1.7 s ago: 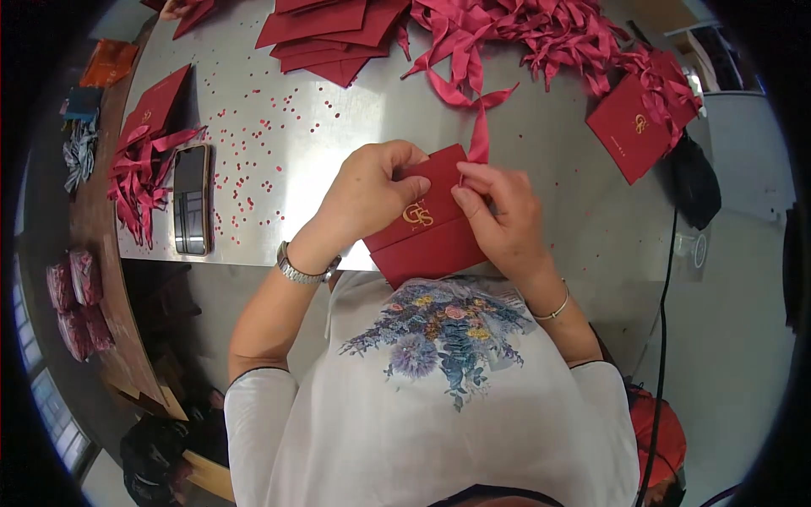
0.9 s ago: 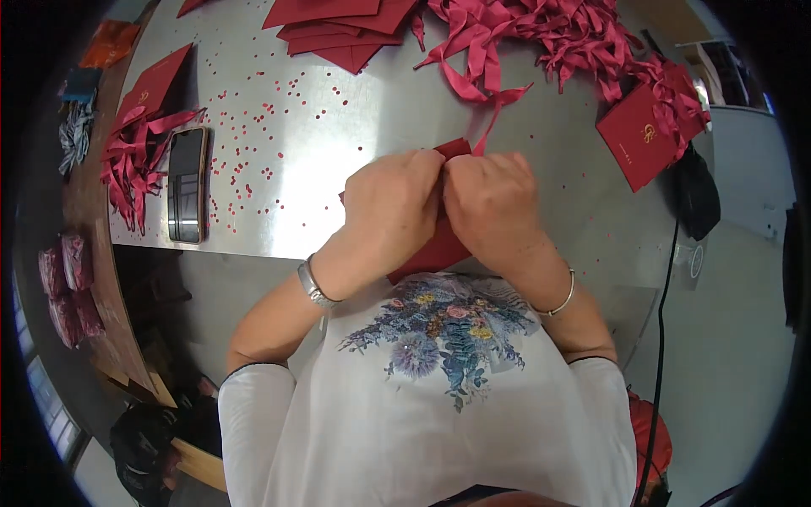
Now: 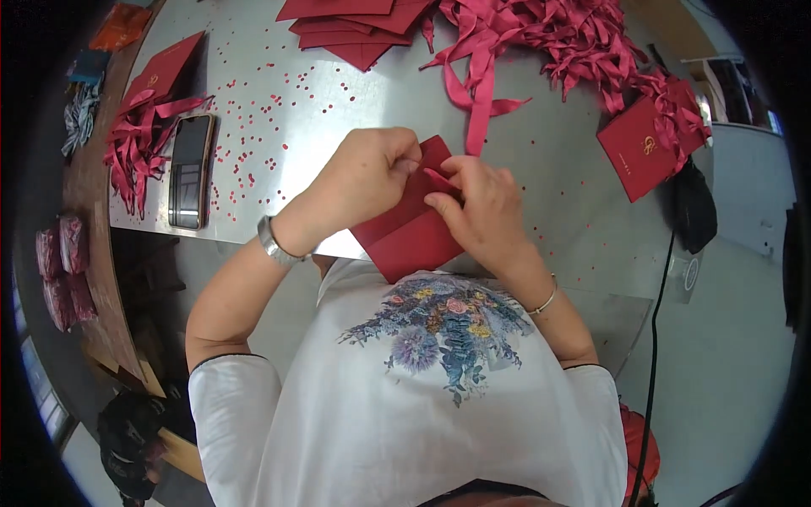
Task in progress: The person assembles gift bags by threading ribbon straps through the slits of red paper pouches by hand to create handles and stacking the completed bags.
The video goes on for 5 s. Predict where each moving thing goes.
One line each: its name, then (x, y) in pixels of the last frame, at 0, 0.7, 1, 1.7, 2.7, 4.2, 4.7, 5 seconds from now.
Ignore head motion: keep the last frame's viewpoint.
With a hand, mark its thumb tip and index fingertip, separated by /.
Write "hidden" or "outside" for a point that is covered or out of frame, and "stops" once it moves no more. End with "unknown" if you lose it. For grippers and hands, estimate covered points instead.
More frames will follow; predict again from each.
red paper gift bag with gold logo: (408, 215) (402, 204) (398, 198) (399, 189) (419, 205) (428, 211) (423, 209) (420, 202)
pink satin ribbon: (478, 127) (435, 165) (431, 157) (444, 152) (422, 223) (430, 239) (437, 157) (428, 158)
left hand: (408, 167)/(410, 164) (331, 125)/(333, 125) (314, 120)/(315, 118) (312, 123)/(308, 117) (364, 199)/(357, 187) (380, 201)/(376, 192) (375, 189)/(382, 185) (378, 186)/(377, 189)
right hand: (430, 193)/(445, 171) (430, 188)/(449, 173) (435, 182)/(454, 170) (565, 210)/(567, 198) (401, 205)/(402, 188) (393, 190)/(400, 187) (387, 205)/(393, 183) (376, 201)/(387, 180)

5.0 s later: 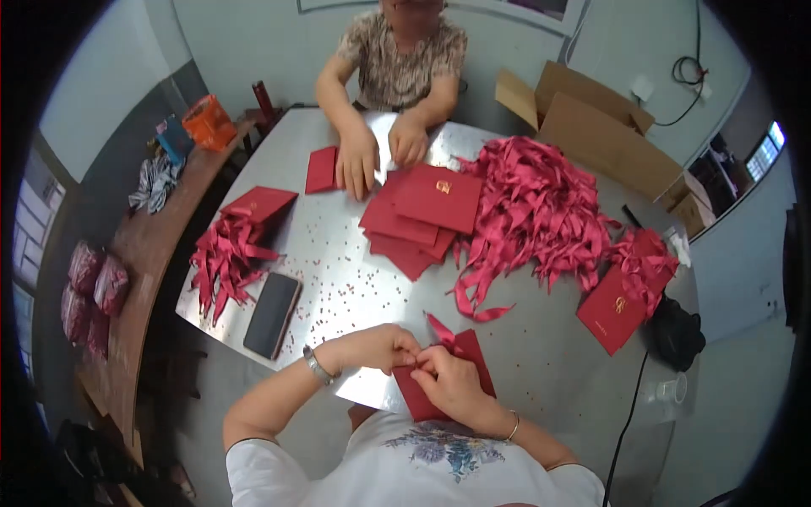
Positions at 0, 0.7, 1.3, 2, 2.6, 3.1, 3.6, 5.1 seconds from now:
red paper gift bag with gold logo: (442, 376) (447, 386) (447, 379) (444, 380) (460, 324) (413, 354) (418, 359) (425, 392)
pink satin ribbon: (450, 345) (429, 363) (445, 363) (442, 352) (430, 289) (422, 293) (430, 302) (442, 334)
pink satin ribbon: (465, 304) (465, 304) (465, 304) (465, 304) (502, 308) (551, 340) (528, 314) (499, 390)
left hand: (415, 362)/(414, 364) (390, 330)/(398, 326) (436, 329)/(457, 317) (422, 316)/(427, 308) (425, 326)/(418, 317) (328, 305)/(337, 286) (409, 329)/(405, 316) (420, 362)/(423, 353)
right hand: (412, 372)/(422, 359) (421, 378)/(434, 371) (468, 397)/(476, 372) (467, 398)/(473, 377) (520, 329)/(518, 319) (578, 381)/(581, 366) (515, 304)/(518, 303) (435, 366)/(437, 365)

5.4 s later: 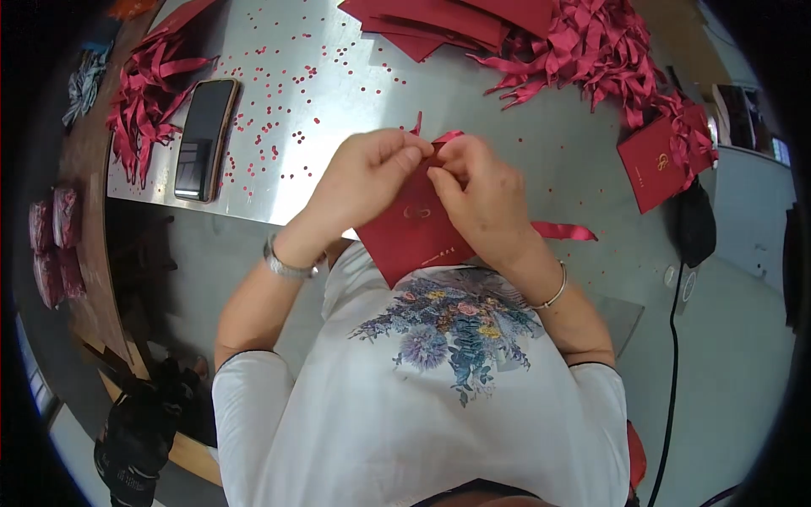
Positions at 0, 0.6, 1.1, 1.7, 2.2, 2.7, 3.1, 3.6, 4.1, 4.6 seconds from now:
pink satin ribbon: (539, 229) (480, 208) (455, 196) (468, 192) (465, 190) (493, 222) (450, 178) (438, 176) (419, 172) (437, 164)
left hand: (417, 160)/(423, 158) (413, 170)/(417, 168) (358, 99)/(365, 83) (366, 184)/(365, 172) (356, 177)/(350, 169) (359, 180)/(354, 172) (373, 198)/(365, 176) (374, 201)/(373, 186) (366, 198)/(371, 179) (364, 190)/(370, 178)
right hand: (438, 168)/(448, 160) (472, 145)/(484, 108) (471, 172)/(470, 149) (508, 165)/(502, 141) (535, 235)/(539, 214) (529, 321)/(518, 297) (446, 219)/(442, 213) (395, 205)/(410, 212) (388, 193)/(403, 202) (386, 194)/(403, 200)

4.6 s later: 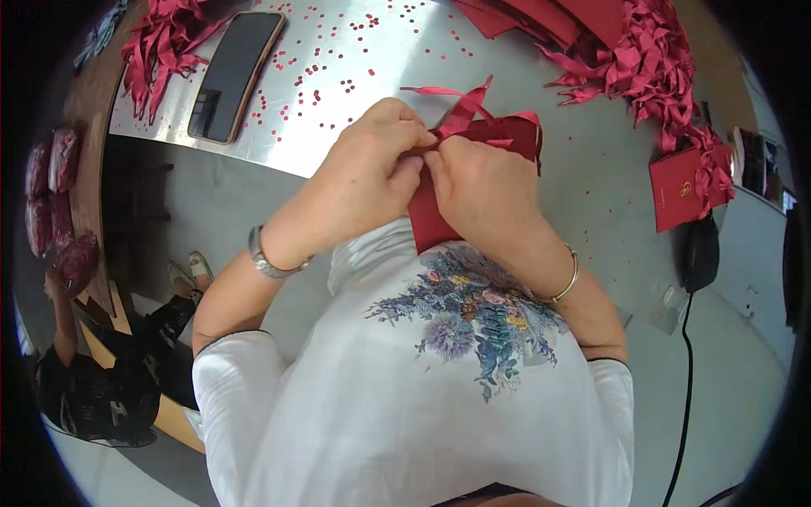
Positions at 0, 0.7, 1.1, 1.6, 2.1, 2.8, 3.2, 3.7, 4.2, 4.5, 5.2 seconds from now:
red paper gift bag with gold logo: (466, 184) (468, 185) (472, 185) (465, 181) (461, 177) (468, 177) (462, 176) (459, 177) (508, 180) (631, 185) (672, 197)
pink satin ribbon: (526, 117) (524, 118) (530, 122) (516, 113) (519, 113) (519, 113) (519, 113) (519, 113) (560, 130) (662, 149) (709, 186)
pink satin ribbon: (494, 143) (503, 150) (502, 153) (481, 188) (465, 172) (477, 137) (459, 142) (456, 134) (505, 147) (655, 160) (701, 194)
left hand: (414, 155)/(423, 143) (423, 138)/(447, 132) (418, 141)/(425, 138) (410, 131)/(414, 129) (393, 81)/(399, 80) (459, 141)/(452, 124) (446, 75)/(451, 75) (393, 54)/(387, 53) (447, 143)/(433, 129) (526, 143)/(527, 91) (480, 34)/(481, 8)
right hand: (434, 164)/(449, 173) (436, 167)/(453, 175) (434, 171)/(451, 177) (485, 221)/(520, 174) (479, 222)/(512, 161) (480, 221)/(501, 165) (480, 222)/(502, 167) (478, 222)/(501, 170) (531, 202)/(553, 169) (644, 226)/(648, 218) (645, 221)/(670, 228)

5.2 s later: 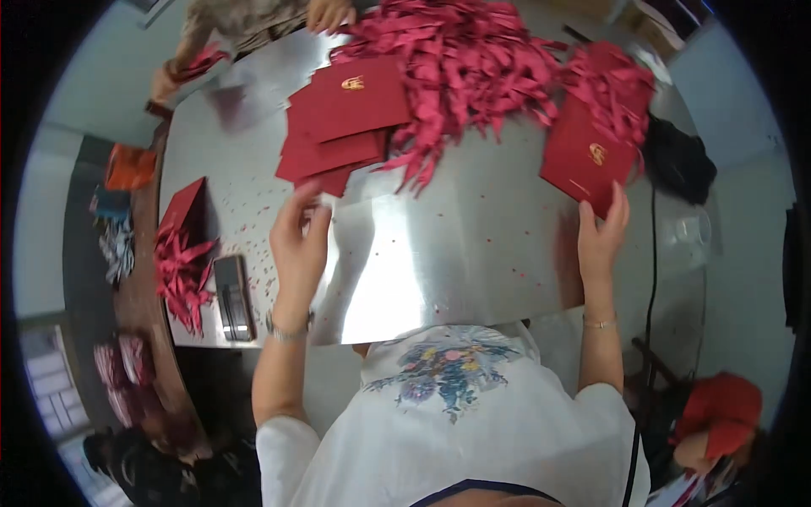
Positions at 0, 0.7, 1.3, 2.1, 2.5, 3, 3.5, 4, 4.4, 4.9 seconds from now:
red paper gift bag with gold logo: (357, 99) (350, 133) (342, 182) (379, 288) (386, 296) (392, 296) (384, 301) (377, 308) stops
pink satin ribbon: hidden (415, 170) (413, 165) (435, 190) (422, 207) (420, 205) (425, 199) (429, 206) (429, 203) (393, 229)
left hand: (325, 208)/(316, 188) (338, 181)/(317, 178) (327, 153)/(312, 135) (371, 265)/(364, 250) (383, 272)/(381, 258) (383, 272)/(380, 258) (378, 283)/(375, 269) (363, 262)/(373, 255) (375, 268)/(378, 260) (319, 260)/(318, 259)
right hand: (584, 201)/(613, 181) (425, 183)/(426, 155) (409, 194)/(404, 175) (440, 237)/(440, 229) (401, 262)/(405, 256) (402, 259)/(409, 257) (393, 264)/(400, 265) (388, 272)/(398, 268) (387, 274)/(398, 268) (407, 290)/(404, 230)

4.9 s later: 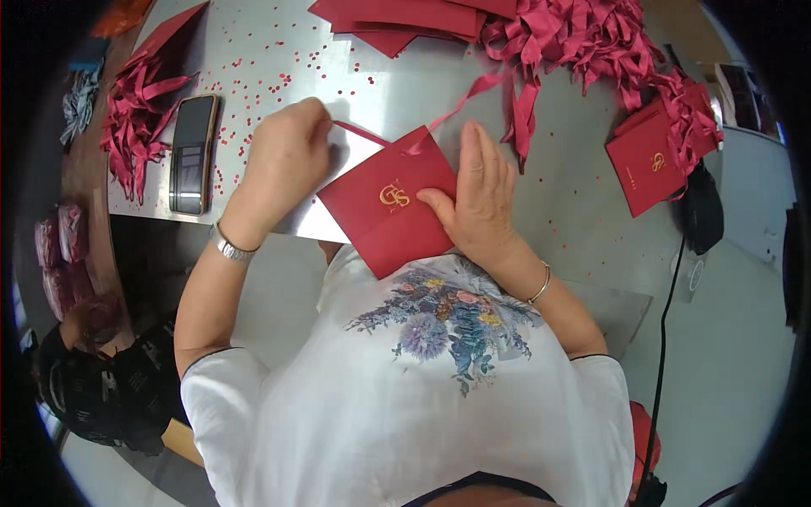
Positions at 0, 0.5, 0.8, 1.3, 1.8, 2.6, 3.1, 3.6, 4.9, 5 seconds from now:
pink satin ribbon: (444, 119) (454, 123) (460, 114) (464, 143) (458, 174) (418, 164) (389, 201) (400, 159) (405, 157) (410, 156)
left hand: (329, 125)/(327, 123) (312, 171)/(312, 134) (338, 185)/(337, 166) (336, 192)/(322, 191) (348, 204)/(345, 194) (350, 211)/(351, 197) (337, 207)/(336, 195) (335, 205)/(335, 194) (337, 200)/(338, 192) (332, 187)/(339, 179)
right hand: (424, 195)/(464, 126) (431, 190)/(450, 132) (502, 81)/(490, 65) (561, 164)/(549, 141) (551, 277)/(548, 234) (364, 201)/(380, 201) (354, 194)/(373, 202) (349, 201)/(367, 197) (353, 202)/(375, 193) (356, 204)/(378, 195)

